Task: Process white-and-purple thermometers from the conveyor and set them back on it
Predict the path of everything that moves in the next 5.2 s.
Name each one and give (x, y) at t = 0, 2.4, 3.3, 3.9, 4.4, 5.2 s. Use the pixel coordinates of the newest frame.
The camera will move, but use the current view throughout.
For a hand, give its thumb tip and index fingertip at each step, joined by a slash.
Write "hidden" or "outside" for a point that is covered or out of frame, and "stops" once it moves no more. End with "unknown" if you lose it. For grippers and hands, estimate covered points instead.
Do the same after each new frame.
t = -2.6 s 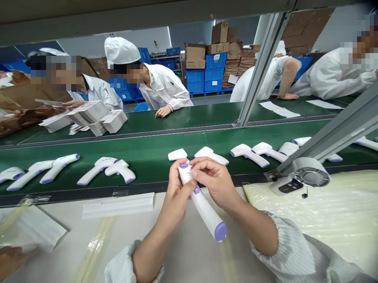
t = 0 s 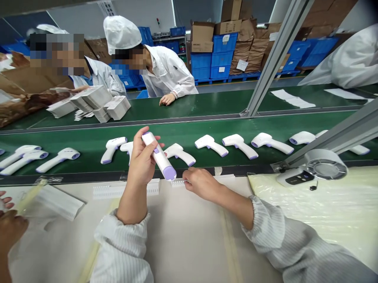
white-and-purple thermometer: (158, 156) (194, 145) (294, 133) stops
white-and-purple thermometer: (112, 148) hidden (160, 165) (207, 183) hidden (204, 138)
white-and-purple thermometer: hidden (111, 152) (111, 152) (111, 152) (111, 152) (157, 153)
right hand: (187, 181)/(184, 183) (195, 161)/(191, 155) (189, 176)/(187, 178) (192, 158)/(193, 160) (191, 158)/(193, 159) (207, 151)/(203, 146)

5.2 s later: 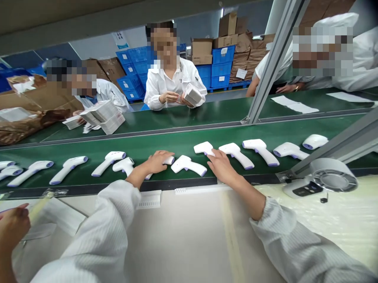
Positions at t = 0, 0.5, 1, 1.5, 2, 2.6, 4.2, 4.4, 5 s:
white-and-purple thermometer: (206, 149) (298, 145) stops
white-and-purple thermometer: (161, 164) (161, 177) (194, 198) (205, 199) (198, 201) (293, 149) stops
white-and-purple thermometer: (108, 162) (108, 162) (108, 162) (108, 162) (108, 162) (150, 156) (201, 201) (195, 205) (192, 153)
white-and-purple thermometer: (68, 168) (68, 168) (68, 168) (68, 168) (68, 168) (68, 168) (68, 168) (68, 168) (151, 163)
left hand: (168, 163)/(174, 152) (161, 158)/(152, 143) (191, 173)/(183, 155) (191, 170)/(188, 156) (185, 167)/(187, 156) (159, 152)/(161, 143) (192, 165)/(190, 158) (190, 166)/(189, 156) (161, 154)/(163, 145)
right hand: (210, 161)/(206, 156) (188, 191)/(186, 193) (192, 169)/(194, 170) (192, 170)/(194, 172) (194, 163)/(201, 163) (197, 173)/(191, 170) (192, 165)/(196, 167) (196, 160)/(202, 160) (201, 169)/(194, 162)

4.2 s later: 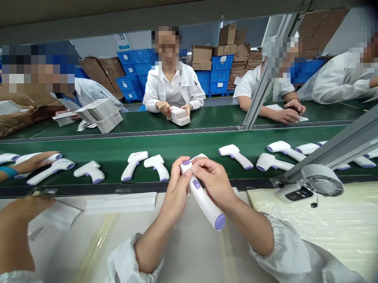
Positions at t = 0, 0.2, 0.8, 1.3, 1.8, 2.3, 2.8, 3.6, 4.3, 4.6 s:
white-and-purple thermometer: (203, 195) (196, 199) (190, 155) (232, 159) stops
white-and-purple thermometer: (133, 164) (133, 164) (148, 165) (154, 171) (193, 196) (200, 195) (199, 195) (191, 160) (266, 161) (266, 161)
white-and-purple thermometer: (50, 170) (50, 170) (50, 170) (50, 170) (50, 170) (50, 170) (50, 170) (119, 174) (148, 176) (191, 203)
narrow white label strip: (202, 192) (202, 192) (202, 192) (202, 192) (202, 192) (202, 192) (202, 192) (202, 192) (198, 215) (209, 218)
left hand: (190, 167)/(188, 160) (188, 168)/(187, 159) (158, 156)/(160, 147) (156, 154)/(146, 140) (191, 173)/(183, 157) (190, 171)/(185, 157) (186, 168)/(185, 158) unknown
right hand: (190, 167)/(193, 170) (194, 162)/(199, 162) (198, 172)/(191, 165) (184, 194)/(181, 198) (190, 168)/(191, 170) (191, 169)/(191, 171) (189, 169)/(196, 170) (198, 172)/(194, 165) (181, 198)/(180, 202) (191, 168)/(193, 170)

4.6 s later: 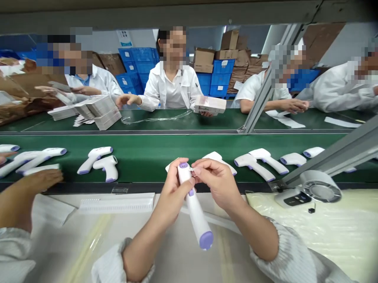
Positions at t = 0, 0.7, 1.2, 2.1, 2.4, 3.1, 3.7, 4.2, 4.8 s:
white-and-purple thermometer: (195, 204) (210, 198) (209, 200) (211, 198) (203, 207) (191, 160) (268, 163) stops
white-and-purple thermometer: (94, 158) (94, 158) (94, 158) (94, 158) (94, 158) (150, 158) (158, 180) (155, 180) (198, 209)
narrow white label strip: (217, 220) (217, 220) (217, 220) (217, 220) (217, 220) (217, 220) (191, 224) (196, 223) hidden
left hand: (196, 176)/(186, 161) (192, 173)/(187, 159) (191, 174)/(187, 158) (191, 169)/(188, 161) (191, 173)/(191, 162) (159, 152)/(159, 143) (159, 161)/(152, 148) (157, 161)/(147, 148) (190, 182)/(185, 165)
right hand: (194, 169)/(196, 172) (196, 170)/(196, 173) (197, 170)/(197, 174) (195, 171)/(195, 174) (198, 164)/(202, 164) (195, 179)/(189, 176) (183, 201)/(182, 203) (179, 208)/(177, 213) (190, 175)/(191, 179)

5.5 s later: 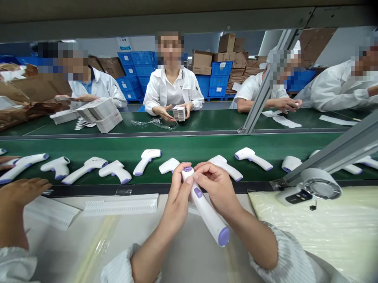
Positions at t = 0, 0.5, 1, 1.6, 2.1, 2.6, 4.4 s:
white-and-purple thermometer: (206, 205) (206, 152) (297, 166) stops
white-and-purple thermometer: (146, 160) (146, 160) (145, 166) (179, 213) (202, 215) (195, 220) (292, 161)
wide white label sheet: (121, 205) (121, 205) (121, 205) (121, 205) (121, 205) (121, 205) (210, 222)
left hand: (189, 174)/(188, 167) (179, 151)/(179, 140) (145, 151)/(136, 135) (180, 183)/(173, 167) (189, 182)/(185, 168) (182, 174)/(181, 163) (103, 228)/(108, 232)
right hand: (192, 175)/(197, 176) (213, 164)/(207, 155) (180, 202)/(176, 205) (185, 184)/(188, 186) (189, 180)/(191, 184) (196, 173)/(199, 173) (244, 217)/(231, 210)

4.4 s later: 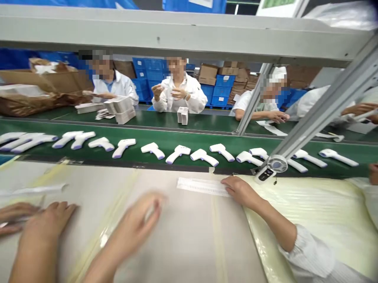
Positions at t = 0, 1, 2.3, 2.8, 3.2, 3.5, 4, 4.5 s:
white-and-purple thermometer: (178, 153) (179, 149) (212, 154) (212, 143) (226, 142) stops
white-and-purple thermometer: (124, 147) (124, 147) (124, 147) (124, 147) (173, 151) (176, 158) (181, 159) (188, 163)
wide white label sheet: (204, 186) (203, 180) (208, 162) (208, 162) (208, 162) (200, 172) (202, 181) (205, 175)
left hand: (134, 177)/(136, 181) (176, 139)/(170, 139) (201, 154)/(202, 154) (202, 141)/(202, 134) (178, 145)/(177, 138) (177, 144)/(171, 138) (181, 146)/(175, 142) (188, 151)/(182, 144)
right hand: (228, 187)/(220, 184) (196, 182)/(195, 182) (204, 155)/(204, 157) (211, 152)/(206, 151) (222, 157)/(220, 152) (195, 182)/(191, 181) (192, 189)/(188, 190) (202, 157)/(204, 159)

